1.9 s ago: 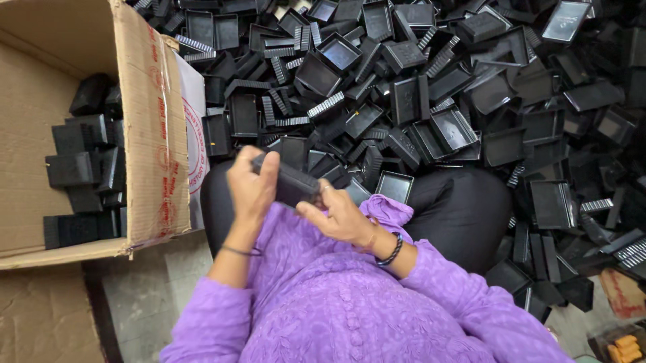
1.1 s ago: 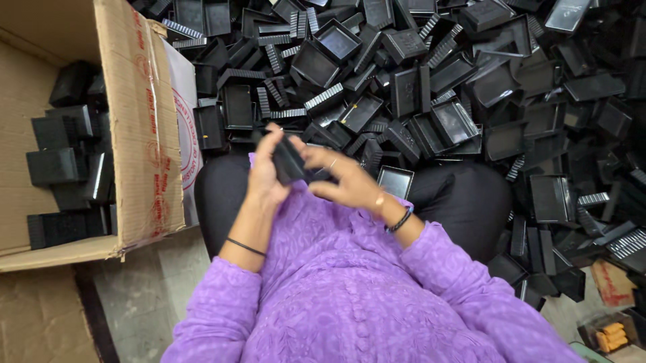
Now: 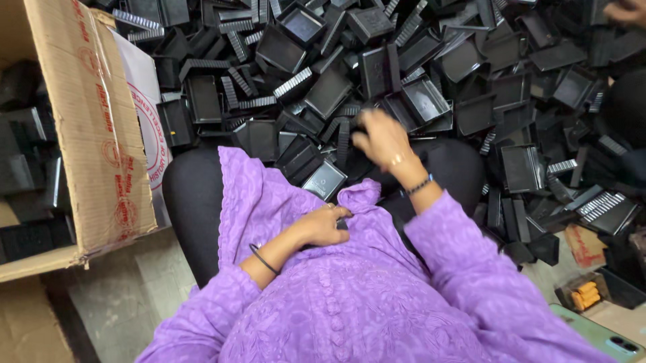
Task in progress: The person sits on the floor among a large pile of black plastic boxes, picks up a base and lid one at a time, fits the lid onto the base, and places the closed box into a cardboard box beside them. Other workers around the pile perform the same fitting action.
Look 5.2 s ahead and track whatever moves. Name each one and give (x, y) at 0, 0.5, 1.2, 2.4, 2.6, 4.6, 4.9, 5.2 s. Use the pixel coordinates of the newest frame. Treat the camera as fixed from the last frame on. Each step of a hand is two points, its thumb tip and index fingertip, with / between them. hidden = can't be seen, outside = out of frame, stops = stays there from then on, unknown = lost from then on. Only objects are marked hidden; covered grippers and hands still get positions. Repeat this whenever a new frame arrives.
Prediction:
black plastic box base: (341, 223) (337, 199) (292, 165) (3, 144) hidden hidden hidden hidden
black plastic box lid: hidden (323, 130) (309, 151) (1, 132) hidden hidden hidden hidden
black plastic box base: hidden hidden hidden hidden hidden (410, 59) (308, 135) (270, 145)
left hand: (346, 237)/(349, 214) (342, 204)/(328, 173) (290, 120)/(304, 121) (57, 122)/outside unknown
right hand: (355, 138)/(364, 117) (326, 154)/(333, 126) (306, 166)/(307, 134) (348, 92)/(365, 75) (378, 71)/(395, 64) (410, 68)/(411, 66) (314, 133)/(313, 128) (339, 77)/(354, 66)

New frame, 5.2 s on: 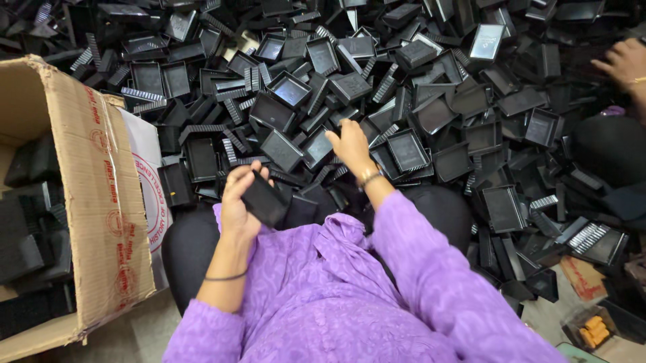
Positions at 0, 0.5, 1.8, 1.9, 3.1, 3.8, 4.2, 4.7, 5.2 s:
black plastic box base: (264, 199) (288, 205) hidden hidden hidden hidden hidden hidden hidden
black plastic box lid: (361, 131) (296, 188) hidden hidden hidden hidden hidden hidden hidden
black plastic box base: hidden hidden (363, 132) (353, 124) (251, 211) (278, 200) (294, 214) (281, 199) (97, 223)
black plastic box lid: hidden hidden hidden hidden hidden (323, 189) (309, 195) (285, 194) (97, 213)
left hand: (250, 175)/(249, 168) (267, 163)/(295, 171) (46, 207)/(6, 213) (158, 203)/(132, 197) (236, 191)/(240, 181) (288, 191)/(289, 183) (283, 173)/(293, 172) (275, 184)/(274, 166) (123, 211)/(89, 203)
right hand: (327, 131)/(340, 121) (315, 209)/(312, 186) (340, 147)/(349, 143) (342, 137)/(344, 140) (380, 150)/(393, 133) (331, 188)/(340, 175) (299, 205)/(312, 174) (289, 225)/(294, 193) (313, 174)/(318, 159)

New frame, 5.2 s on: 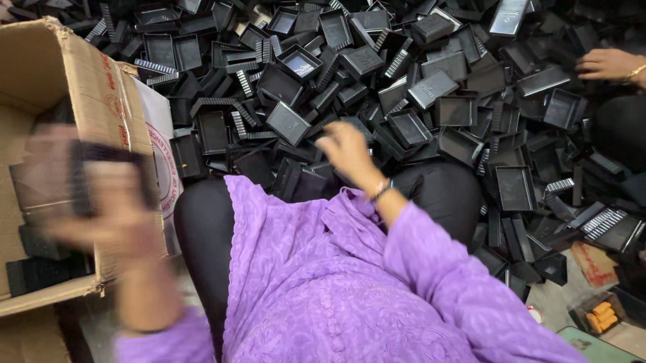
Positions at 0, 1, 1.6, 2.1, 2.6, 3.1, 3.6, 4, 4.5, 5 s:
black plastic box base: hidden (277, 183) (316, 196) (300, 179) (288, 186) (51, 195) hidden hidden hidden hidden
black plastic box lid: hidden (444, 106) (373, 151) (312, 165) (286, 179) (50, 188) hidden hidden hidden hidden
black plastic box base: hidden hidden hidden hidden hidden hidden (279, 180) (243, 209) (316, 181) (285, 173)
black plastic box lid: hidden hidden hidden hidden hidden hidden hidden (468, 103) (353, 114) (294, 164)
left hand: (135, 174)/(103, 164) (262, 151)/(267, 141) (318, 158)/(328, 159) (262, 140)/(300, 135) (290, 173)/(276, 150) (84, 176)/(86, 174) (273, 160)/(257, 134) (234, 182)/(235, 170) (302, 141)/(320, 147) (245, 141)/(278, 126)
right hand: (321, 150)/(326, 135) (421, 109)/(436, 102) (380, 150)/(383, 136) (313, 188)/(320, 156) (302, 206)/(301, 175) (376, 139)/(384, 130) (352, 162)/(350, 158) (462, 102)/(470, 101) (380, 135)/(378, 120) (299, 191)/(304, 157)

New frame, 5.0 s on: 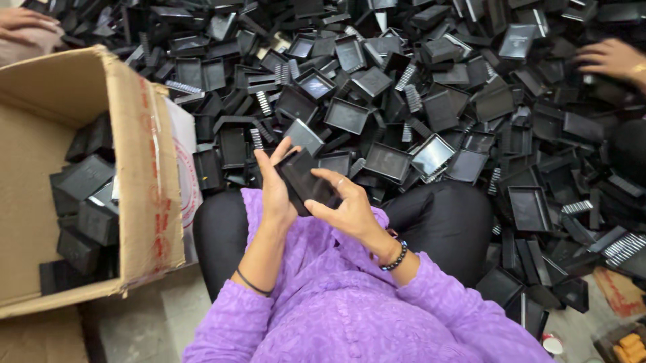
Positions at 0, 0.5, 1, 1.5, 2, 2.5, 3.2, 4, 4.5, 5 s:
black plastic box base: (298, 188) (293, 203) outside (50, 236) (50, 236) (50, 236) (50, 236) (50, 236) hidden hidden
black plastic box lid: (307, 178) (293, 199) outside (50, 233) (50, 233) (50, 233) (50, 233) (50, 233) hidden hidden
black plastic box base: (346, 116) (346, 116) (349, 116) (283, 155) (282, 161) (285, 160) (297, 183) (294, 192) (108, 197) hidden
black plastic box lid: hidden hidden hidden hidden hidden (311, 93) (314, 176) (299, 189) (114, 195) hidden
black plastic box base: hidden hidden hidden hidden hidden hidden hidden hidden (291, 141) (301, 166)
left hand: (261, 156)/(293, 143) (296, 189)/(287, 160) (44, 172)/outside (282, 137)/(270, 125) (282, 150)/(282, 141) (286, 142)/(289, 138) (265, 155)/(296, 145) (303, 187)/(288, 160) (139, 210)/(111, 189) (283, 155)/(286, 142)
right hand: (310, 204)/(316, 172) (310, 215)/(310, 185) (364, 134)/(362, 126) (310, 167)/(311, 159) (267, 94)/(261, 87) (331, 105)/(320, 94) (311, 200)/(313, 167) (305, 220)/(308, 189) (288, 165)/(295, 138) (328, 164)/(328, 160)

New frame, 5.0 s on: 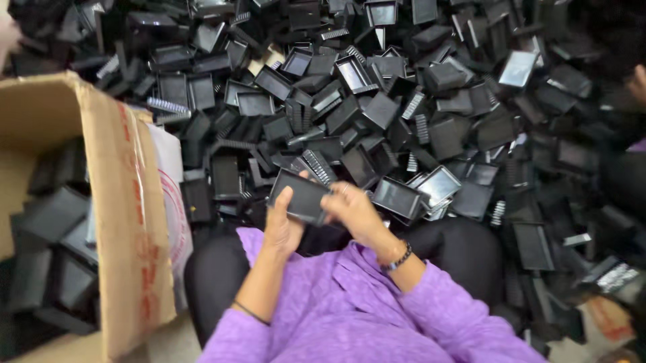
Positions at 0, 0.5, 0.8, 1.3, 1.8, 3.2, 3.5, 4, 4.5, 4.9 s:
black plastic box base: (300, 197) (259, 207) (275, 211) (273, 226) (294, 217) hidden hidden hidden hidden hidden
black plastic box lid: hidden hidden hidden (352, 197) (313, 217) hidden hidden hidden hidden hidden
black plastic box base: hidden hidden hidden hidden hidden (388, 117) (357, 158) (286, 200) (311, 189) (308, 212)
black plastic box lid: hidden hidden hidden hidden hidden hidden hidden (385, 73) (337, 186) (321, 198)
left hand: (282, 188)/(284, 171) (245, 190)/(244, 178) (257, 191)/(260, 179) (239, 196)/(269, 193) (268, 185)/(295, 182) (128, 204)/(74, 184) (306, 179)/(307, 163) (275, 180)/(273, 166) (318, 179)/(320, 178) (272, 171)/(309, 162)
right hand: (329, 194)/(328, 188) (327, 102)/(323, 94) (371, 171)/(366, 154) (368, 213)/(359, 185) (317, 238)/(325, 203) (376, 132)/(396, 114) (372, 170)/(378, 159) (371, 87)/(371, 80) (334, 187)/(346, 155) (322, 221)/(326, 185)

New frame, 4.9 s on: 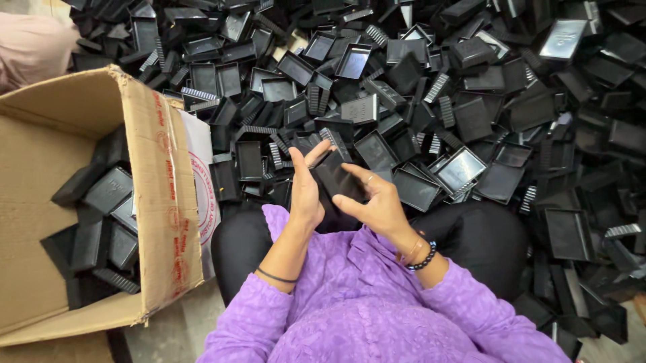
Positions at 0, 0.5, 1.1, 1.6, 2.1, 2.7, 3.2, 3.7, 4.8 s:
black plastic box base: (325, 192) (299, 209) (104, 227) (104, 227) (104, 227) (104, 227) (104, 227) (104, 227) hidden
black plastic box lid: (338, 178) (299, 205) (104, 224) (104, 224) (104, 224) (104, 224) (104, 224) (104, 224) hidden
black plastic box base: hidden hidden (362, 139) (294, 174) (305, 174) (329, 173) (333, 184) (323, 212) hidden
black plastic box lid: hidden hidden hidden hidden (399, 86) (365, 162) (369, 167) (343, 195) hidden
left hand: (291, 152)/(327, 144) (303, 193)/(292, 163) (224, 177)/(178, 159) (285, 154)/(283, 141) (299, 154)/(299, 143) (343, 170)/(339, 153) (330, 190)/(341, 167) (340, 208)/(334, 171) (99, 219)/(77, 219)
right hand: (338, 200)/(343, 166) (312, 217)/(316, 194) (354, 157)/(356, 154) (390, 56)/(397, 22) (396, 115)/(400, 69) (360, 189)/(370, 146) (368, 187)/(369, 157) (343, 221)/(348, 182) (389, 72)/(393, 66)

